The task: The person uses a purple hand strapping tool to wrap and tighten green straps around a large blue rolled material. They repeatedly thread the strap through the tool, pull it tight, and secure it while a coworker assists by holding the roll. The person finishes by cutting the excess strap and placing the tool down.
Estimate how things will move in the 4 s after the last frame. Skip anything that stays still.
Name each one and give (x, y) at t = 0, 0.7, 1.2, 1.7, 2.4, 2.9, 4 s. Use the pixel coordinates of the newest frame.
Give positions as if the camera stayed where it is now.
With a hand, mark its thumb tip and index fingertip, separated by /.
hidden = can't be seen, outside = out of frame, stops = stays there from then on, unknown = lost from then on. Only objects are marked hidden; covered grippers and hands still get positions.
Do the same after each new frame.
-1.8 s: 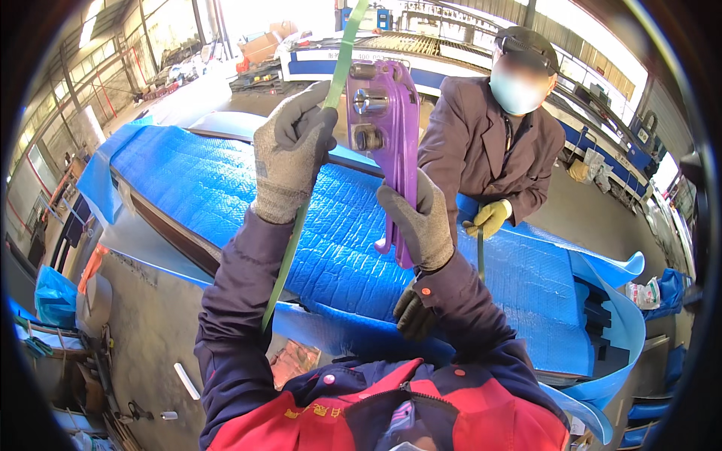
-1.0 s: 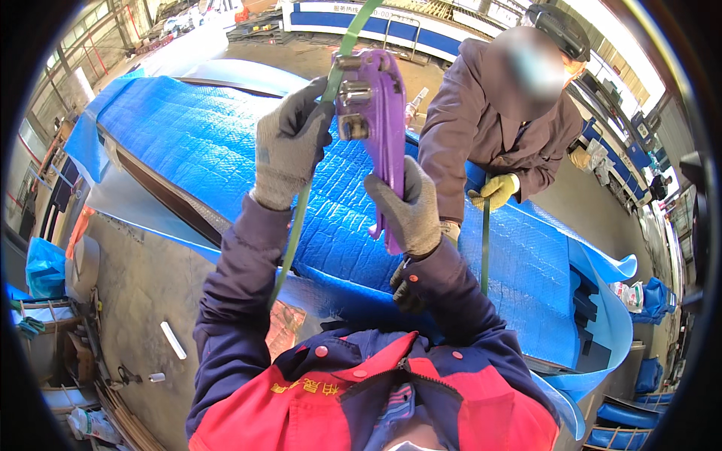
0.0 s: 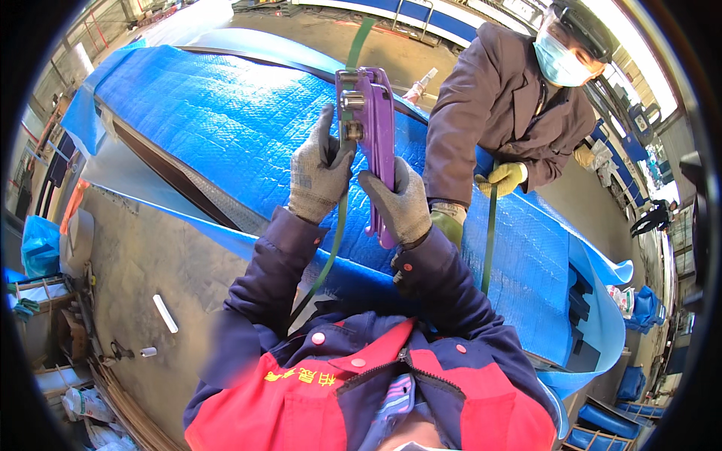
purple strap tensioner: (376, 138) (348, 181) (397, 265) (365, 218) (405, 205) (416, 192) (421, 198)
green plastic strap: (344, 141) (349, 109) (411, 220) (386, 134) (472, 234) (378, 284) (471, 242)
left hand: (345, 149)/(328, 108) (337, 160)/(342, 167) (366, 271)/(377, 239) (355, 175)/(365, 182) (402, 161)/(412, 157) (407, 143)/(418, 158) (410, 159)/(420, 175)
right hand: (359, 179)/(373, 176) (392, 154)/(402, 143) (393, 120)/(361, 166) (571, 199)/(561, 189) (467, 256)/(450, 258) (344, 417)/(342, 393) (493, 162)/(483, 164)

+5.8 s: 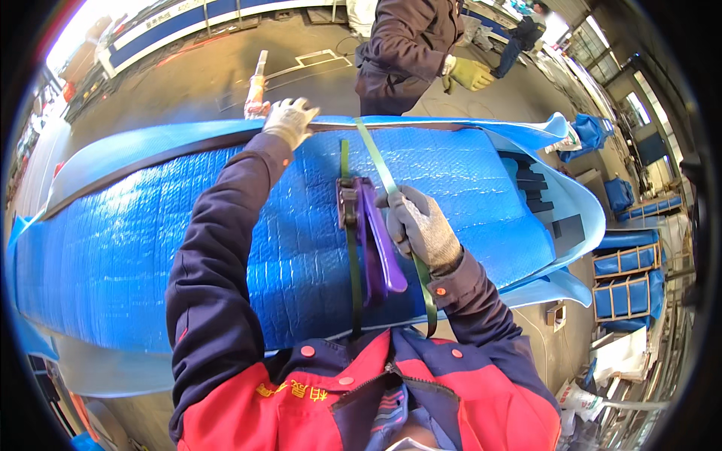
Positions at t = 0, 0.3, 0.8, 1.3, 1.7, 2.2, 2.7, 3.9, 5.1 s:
purple strap tensioner: (370, 229) (370, 229) (370, 229) (370, 229) (371, 237) (369, 231) (366, 234) (364, 231) (375, 266)
green plastic strap: (386, 180) (328, 134) (326, 211) (319, 160) (320, 166) (317, 166) (319, 170) (327, 182) (345, 192)
blue foam wrapping sheet: (316, 225) (309, 228) (298, 242) (327, 259) stops
left hand: (313, 124)/(316, 106) (307, 140)/(314, 133) (313, 125)/(314, 122) (324, 174)/(317, 163) (323, 190)/(312, 170) (321, 190)/(316, 177) (320, 192)/(317, 175) (339, 203)/(340, 198) (372, 269)/(362, 228)
right hand: (398, 192)/(380, 208) (330, 140)/(319, 154) (329, 259)/(322, 241) (394, 272)/(403, 224) (359, 203)/(360, 194) (356, 200)/(354, 192) (355, 205)/(352, 193) (357, 202)/(357, 194) (348, 241)/(355, 230)

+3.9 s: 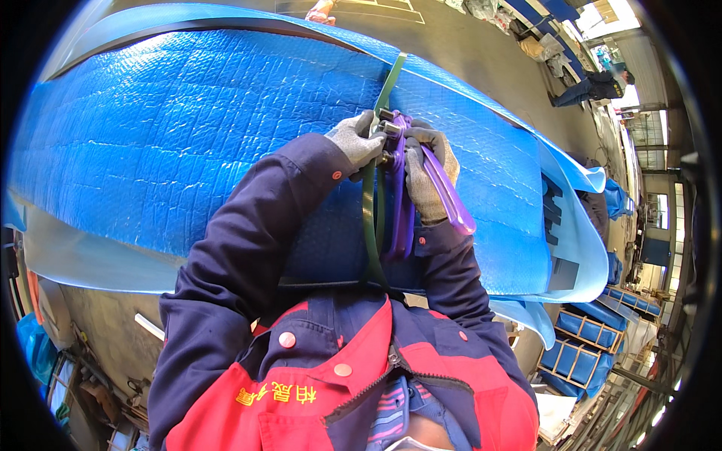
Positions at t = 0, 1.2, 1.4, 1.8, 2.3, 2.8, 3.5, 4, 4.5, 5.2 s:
purple strap tensioner: (404, 175) (404, 219) (397, 263) (384, 275) (386, 270) (380, 276) (386, 282) stops
green plastic strap: (380, 110) (407, 131) (400, 162) (394, 199) (391, 203) (389, 198) (380, 253) stops
blue foam wrapping sheet: (344, 186) (344, 186) (344, 186) (344, 186) (344, 186) (344, 186) (335, 226) (329, 215) (277, 214) (289, 208)
left hand: (385, 136)/(386, 132) (393, 219)/(405, 171) (384, 248)/(379, 198) (372, 293)/(349, 241) (373, 297)/(349, 246) (375, 294)/(348, 248) (344, 324)/(339, 275) (313, 277)/(321, 267) (223, 294)/(186, 272) (222, 263)/(204, 252)
right hand: (409, 143)/(412, 135) (387, 178)/(402, 170) (378, 225)/(393, 220) (363, 245)/(379, 240) (375, 238)/(385, 237) (382, 271)/(401, 259) (383, 297)/(413, 253) (399, 286)/(405, 275) (405, 280)/(409, 270) (407, 286)/(413, 278)

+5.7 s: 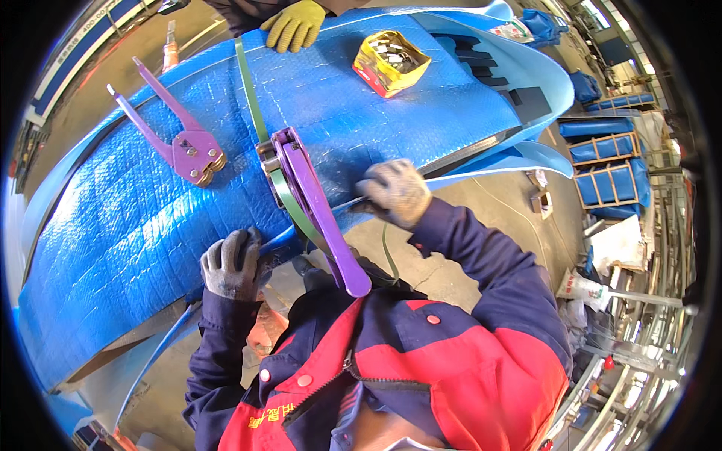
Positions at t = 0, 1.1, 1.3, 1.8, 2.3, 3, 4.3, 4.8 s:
purple strap tensioner: (305, 197) (305, 197) (305, 197) (305, 197) (305, 197) (305, 197) (307, 202) (312, 184)
blue foam wrapping sheet: (265, 197) (396, 131) (374, 119) (363, 126) (360, 133) (357, 129) (237, 183) (230, 199)
left hand: (264, 258)/(255, 229) (421, 183)/(422, 125) (431, 174)/(432, 129) (400, 165)/(408, 150) (415, 184)/(417, 158) (428, 166)/(428, 143) (276, 207)/(252, 176) (304, 201)/(271, 168)
right hand: (368, 207)/(365, 186) (443, 179)/(447, 156) (463, 144)/(458, 124) (455, 154)/(450, 143) (462, 177)/(465, 170) (442, 140)/(447, 133) (322, 284)/(314, 227) (302, 252)/(309, 211)

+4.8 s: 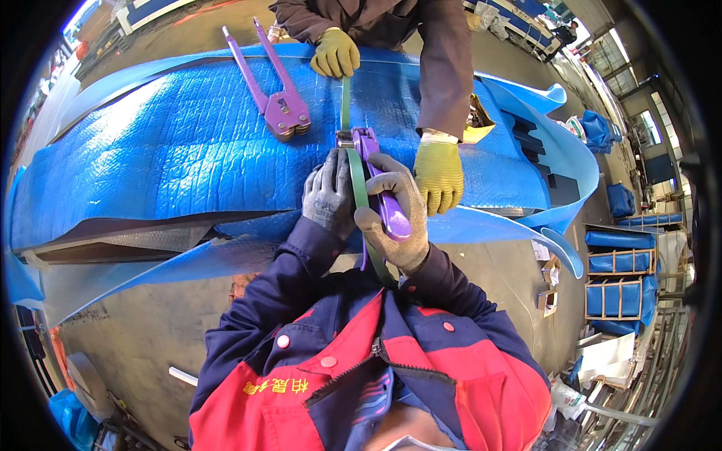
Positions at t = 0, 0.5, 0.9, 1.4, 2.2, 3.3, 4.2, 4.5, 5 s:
purple strap tensioner: (372, 180) (364, 156) (366, 163) (367, 160) (358, 161) (361, 173) (365, 159) stops
green plastic strap: (354, 160) (348, 144) (378, 140) (350, 127) (351, 112) (359, 106) (344, 130) (339, 117) (343, 131)
left hand: (355, 196)/(343, 154) (374, 224)/(355, 174) (370, 226)/(357, 174) (390, 203)/(361, 161) (366, 227)/(349, 175) (279, 219)/(277, 211) (369, 232)/(360, 178) (331, 201)/(338, 184) (384, 218)/(366, 172)
right hand: (353, 217)/(373, 188) (346, 185)/(368, 179) (361, 133)/(385, 130) (364, 164)/(376, 156) (361, 190)/(384, 176) (354, 159)/(379, 150) (362, 39)/(372, 51) (344, 210)/(367, 211) (368, 63)/(377, 72)

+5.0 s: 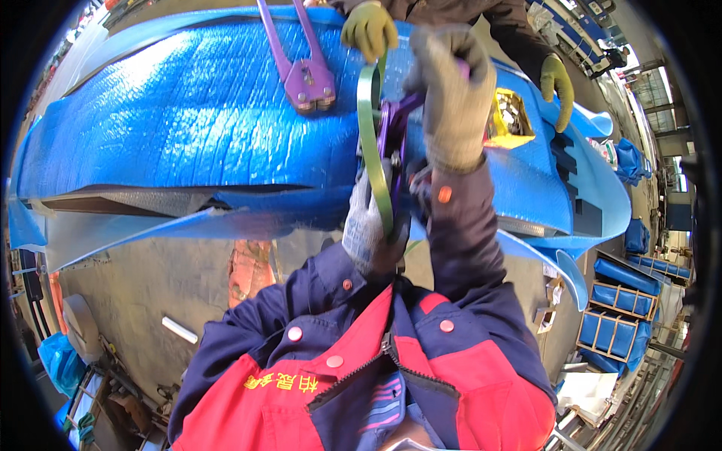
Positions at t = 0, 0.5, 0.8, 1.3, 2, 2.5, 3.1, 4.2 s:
purple strap tensioner: (391, 147) (397, 135) (374, 135) (387, 128) (395, 119) (396, 136) (399, 132) (396, 139)
green plastic strap: (367, 118) (372, 94) (379, 97) (366, 97) (368, 95) (370, 90) stops
left hand: (399, 217)/(387, 165) (417, 208)/(387, 157) (408, 206)/(383, 151) (423, 205)/(405, 155) (416, 208)/(410, 172) (381, 214)/(377, 180) (375, 217)/(372, 184) (380, 204)/(370, 162)
right hand: (409, 43)/(419, 56) (378, 188)/(398, 185) (414, 96)/(428, 107) (380, 185)/(401, 184) (370, 162)/(398, 165) (343, 201)/(379, 207) (354, 186)/(388, 194) (348, 208)/(376, 197)

